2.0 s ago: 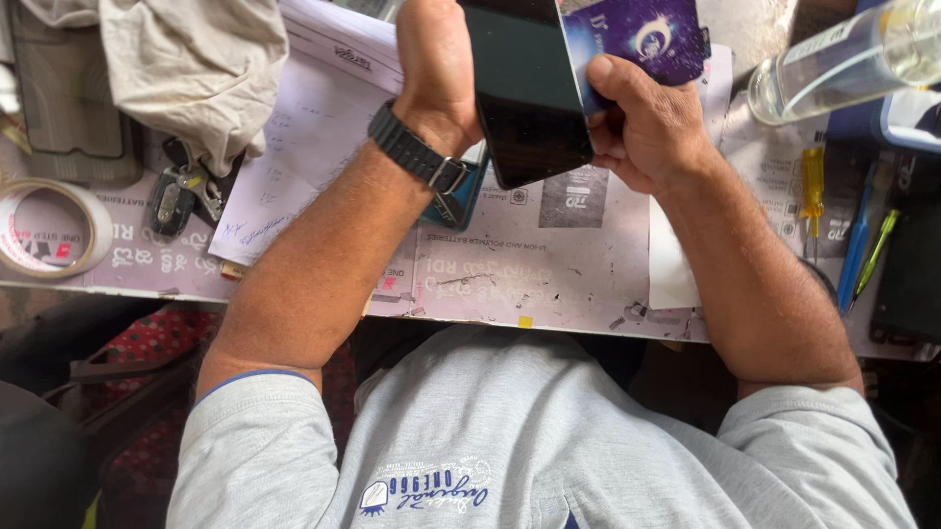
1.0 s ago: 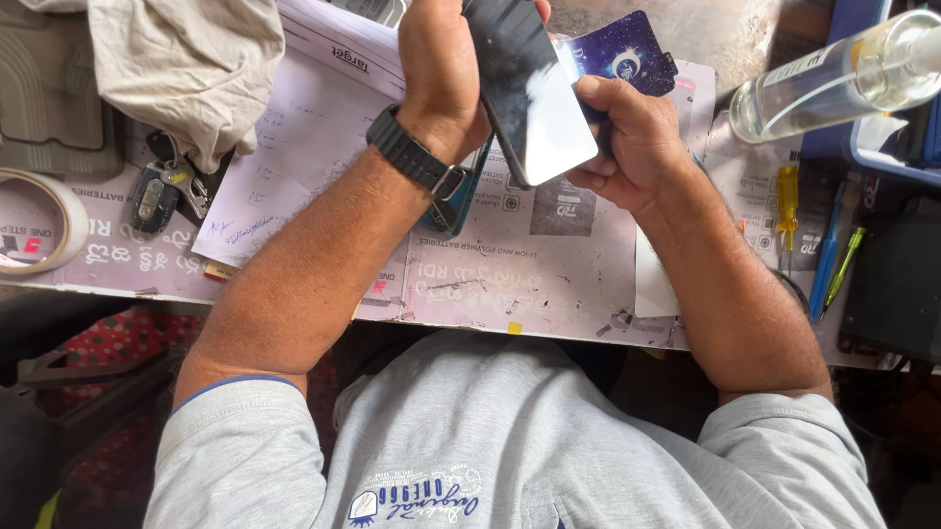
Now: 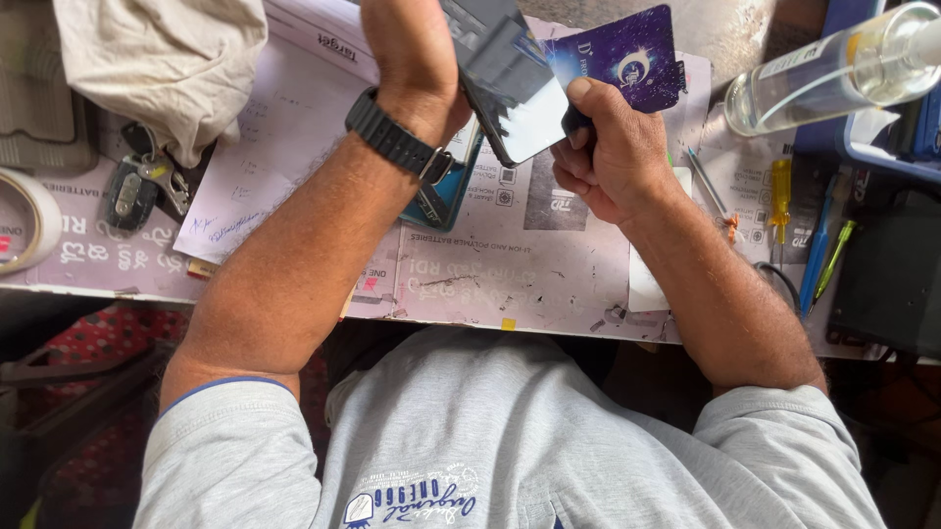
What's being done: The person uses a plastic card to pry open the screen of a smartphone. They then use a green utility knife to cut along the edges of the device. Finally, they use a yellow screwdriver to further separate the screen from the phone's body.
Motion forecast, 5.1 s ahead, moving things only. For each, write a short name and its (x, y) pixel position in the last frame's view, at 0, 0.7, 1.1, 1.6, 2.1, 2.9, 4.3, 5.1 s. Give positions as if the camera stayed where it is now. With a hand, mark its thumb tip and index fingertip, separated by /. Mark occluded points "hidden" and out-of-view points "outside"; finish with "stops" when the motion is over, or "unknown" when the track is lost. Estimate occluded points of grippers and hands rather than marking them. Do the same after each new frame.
black smartphone: (500, 66) (486, 42) (491, 40) (483, 42) (499, 40) (495, 41) (484, 24) (508, 58)
purple plastic card: (615, 66) (617, 73) (621, 81) (629, 81) (632, 72) (631, 74) (618, 67) (615, 38)
right hand: (576, 83)/(591, 136) (591, 101)/(592, 139) (593, 106)/(592, 141) (604, 103)/(603, 141) (601, 96)/(588, 138) (595, 101)/(578, 138) (593, 89)/(582, 121) (588, 64)/(576, 82)

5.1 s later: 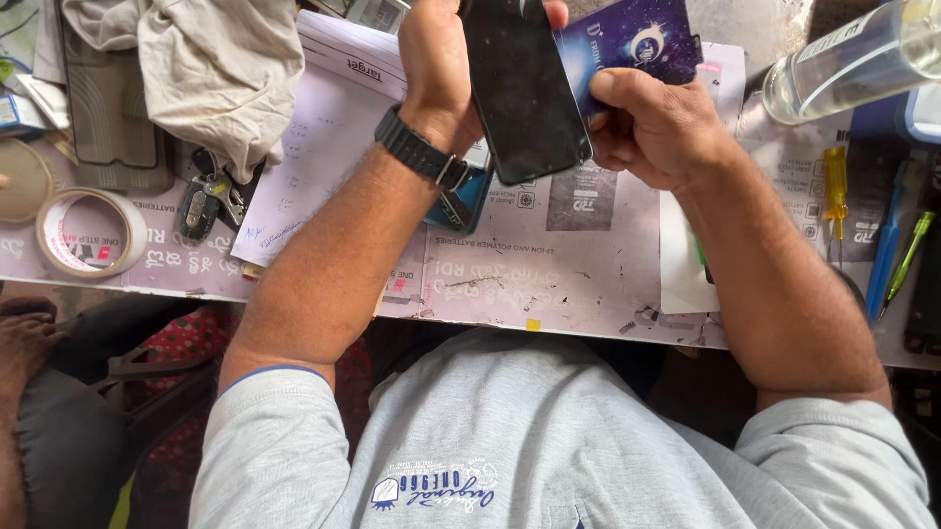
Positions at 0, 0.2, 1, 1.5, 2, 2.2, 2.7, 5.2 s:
right hand: (601, 79)/(592, 97) (614, 71)/(591, 98) (602, 87)/(586, 122) (590, 94)/(581, 129) (598, 90)/(602, 129) (594, 93)/(593, 135) (587, 98)/(592, 139) (589, 88)/(598, 129)

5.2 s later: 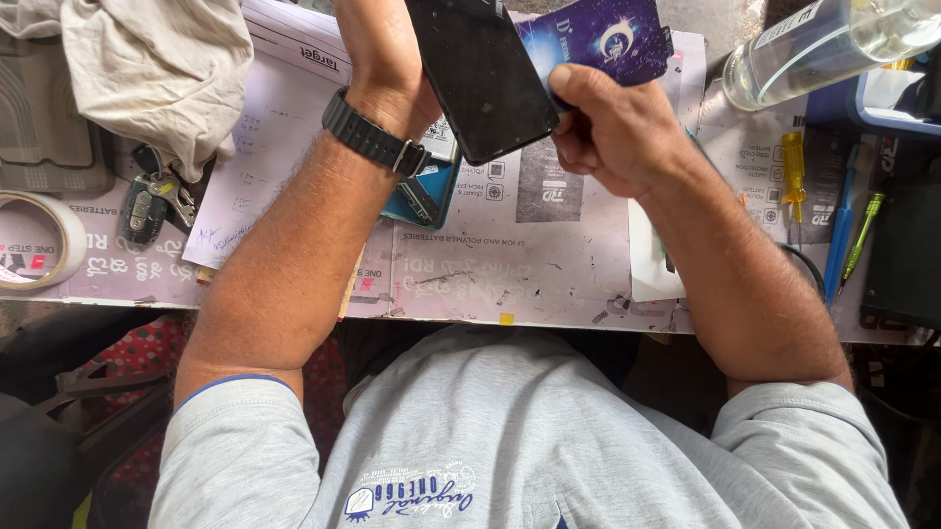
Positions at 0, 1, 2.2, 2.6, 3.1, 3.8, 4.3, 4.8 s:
black smartphone: (478, 62) (484, 61) (483, 111) (484, 102) (489, 105) (469, 81) (485, 68) (494, 59)
purple plastic card: (594, 47) (585, 42) (568, 154) (563, 156) (575, 157) (564, 153) (580, 150) (579, 169)
left hand: outside outside (538, 14)/(563, 10) outside/(552, 6) (515, 41)/(540, 53) outside outside outside
right hand: (560, 69)/(569, 112) (550, 76)/(556, 113) (545, 125)/(541, 117) (544, 122)/(540, 118) (549, 127)/(540, 124) (546, 119)/(538, 127) (562, 115)/(549, 119) (562, 141)/(549, 147)

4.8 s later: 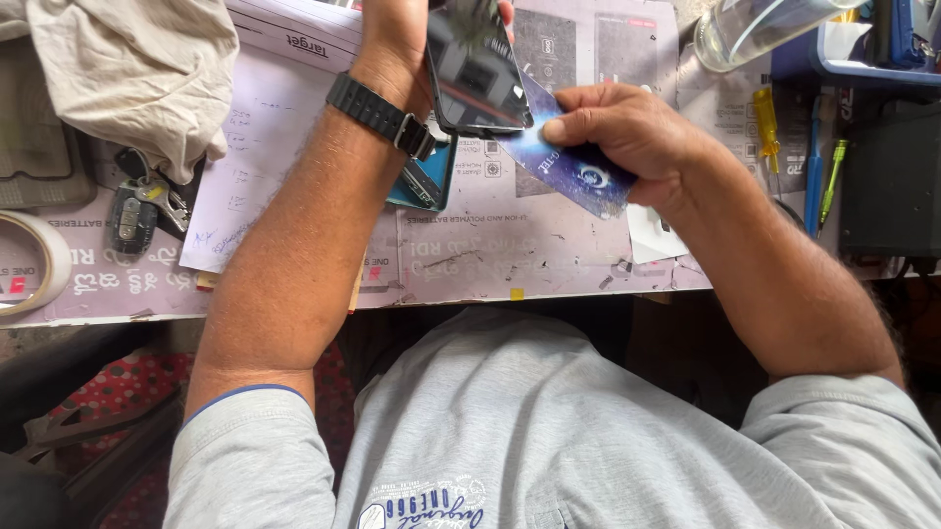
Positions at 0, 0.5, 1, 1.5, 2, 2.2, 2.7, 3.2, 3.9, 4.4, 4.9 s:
black smartphone: (475, 51) (474, 57) (477, 66) (472, 76) (472, 65) (479, 72) (469, 41) (468, 30) (479, 45) (473, 42) (470, 45)
purple plastic card: (570, 153) (560, 167) (553, 174) (547, 181) (543, 172) (552, 179) (580, 101) (590, 64) (603, 80) (594, 95) (593, 97)
left hand: outside outside outside outside/(497, 3) outside outside/(494, 2) outside outside outside outside outside
right hand: (551, 127)/(539, 134) (538, 138)/(525, 139) (534, 137)/(519, 140) (532, 145)/(514, 142) (537, 139)/(522, 141) (537, 144)/(525, 145) (661, 85)/(599, 87) (561, 90)/(546, 123) (587, 111)/(585, 148) (562, 122)/(554, 154) (559, 119)/(551, 153)

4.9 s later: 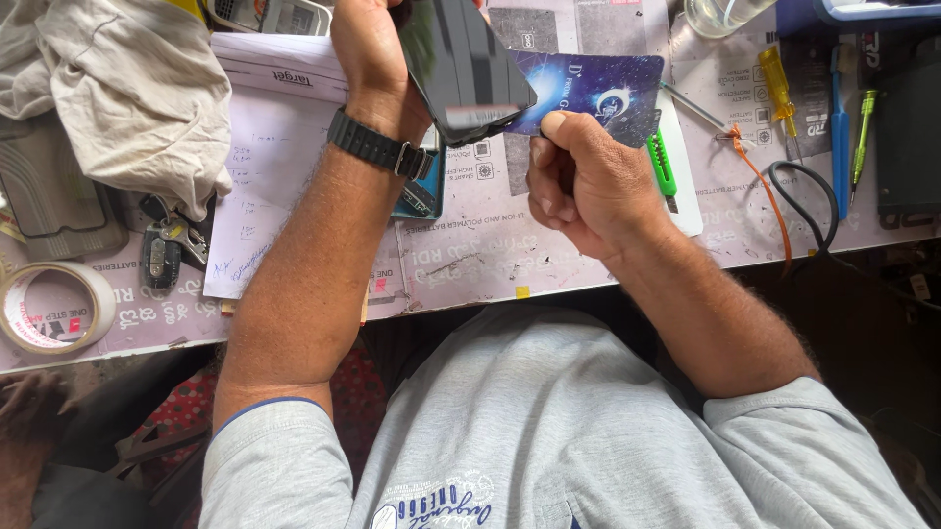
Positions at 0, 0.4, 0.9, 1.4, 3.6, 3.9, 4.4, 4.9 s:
black smartphone: (456, 59) (454, 59) (449, 62) (449, 65) (463, 79) (478, 69) (527, 104) (503, 136)
purple plastic card: (585, 94) (597, 104) (600, 96) (575, 165) (612, 99) (688, 66) (698, 83) (673, 109)
left hand: outside outside outside outside outside outside (515, 111)/(511, 39) (503, 174)/(546, 99)
right hand: (554, 121)/(550, 158) (549, 136)/(540, 180) (552, 124)/(539, 158) (504, 190)/(522, 204) (545, 132)/(531, 160) (592, 105)/(584, 132) (600, 118)/(597, 142) (585, 148)/(583, 171)

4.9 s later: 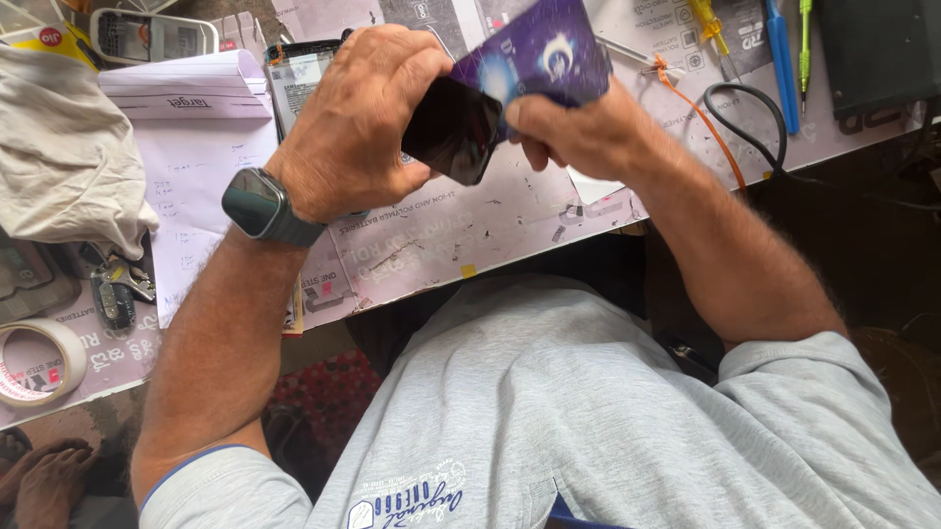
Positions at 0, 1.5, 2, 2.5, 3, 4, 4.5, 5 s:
black smartphone: (419, 115) (423, 134) (424, 129) (415, 126) (405, 129) stops
purple plastic card: (532, 62) (507, 68) outside (475, 20) stops
green utility knife: (567, 95) (567, 95) (567, 95) (571, 57) (614, 84) (574, 75) (568, 81) (615, 47)
left hand: (435, 153)/(449, 65) (440, 153)/(437, 98) (428, 151)/(428, 91) (436, 147)/(415, 92) (443, 167)/(404, 88) (437, 163)/(395, 84) (433, 160)/(394, 86) (434, 173)/(394, 88)
right hand: (511, 106)/(518, 130) (514, 120)/(537, 140) outside/(559, 26) (583, 105)/(584, 74) (537, 139)/(560, 116) (519, 105)/(514, 103) (510, 113)/(511, 106) (525, 106)/(523, 102)

